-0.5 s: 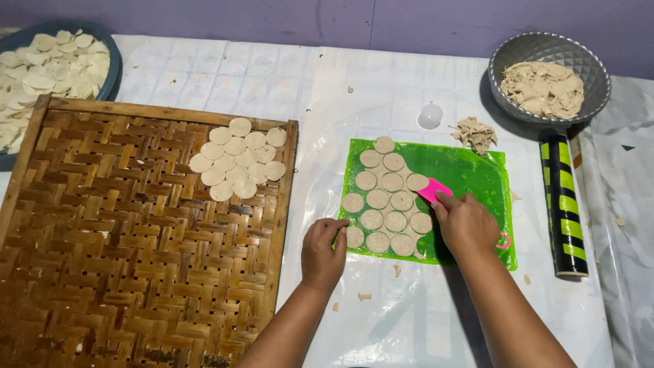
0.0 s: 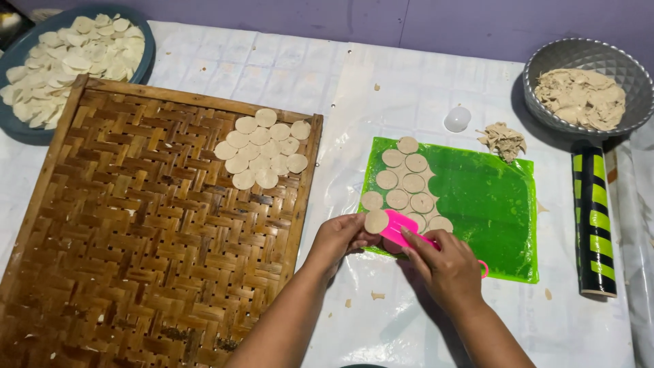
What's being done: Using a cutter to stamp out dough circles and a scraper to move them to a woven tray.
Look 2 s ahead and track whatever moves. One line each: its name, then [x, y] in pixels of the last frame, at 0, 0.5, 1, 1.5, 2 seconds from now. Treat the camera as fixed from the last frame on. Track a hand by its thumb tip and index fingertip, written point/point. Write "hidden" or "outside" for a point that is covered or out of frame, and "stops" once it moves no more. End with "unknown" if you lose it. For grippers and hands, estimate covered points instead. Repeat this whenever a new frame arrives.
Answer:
pink plastic scraper: [407, 231] [402, 231] [407, 231] [486, 233] [471, 243]
flat dough circle: [376, 222] [309, 202] [284, 177] stops
left hand: [359, 213]/[371, 219] [311, 206]/[310, 201] [278, 175]/[276, 171] [280, 174]/[276, 170] [365, 229]/[363, 219]
right hand: [408, 251]/[405, 229] [405, 249]/[405, 233] [410, 251]/[413, 236] [482, 248]/[490, 238] [470, 259]/[477, 251]

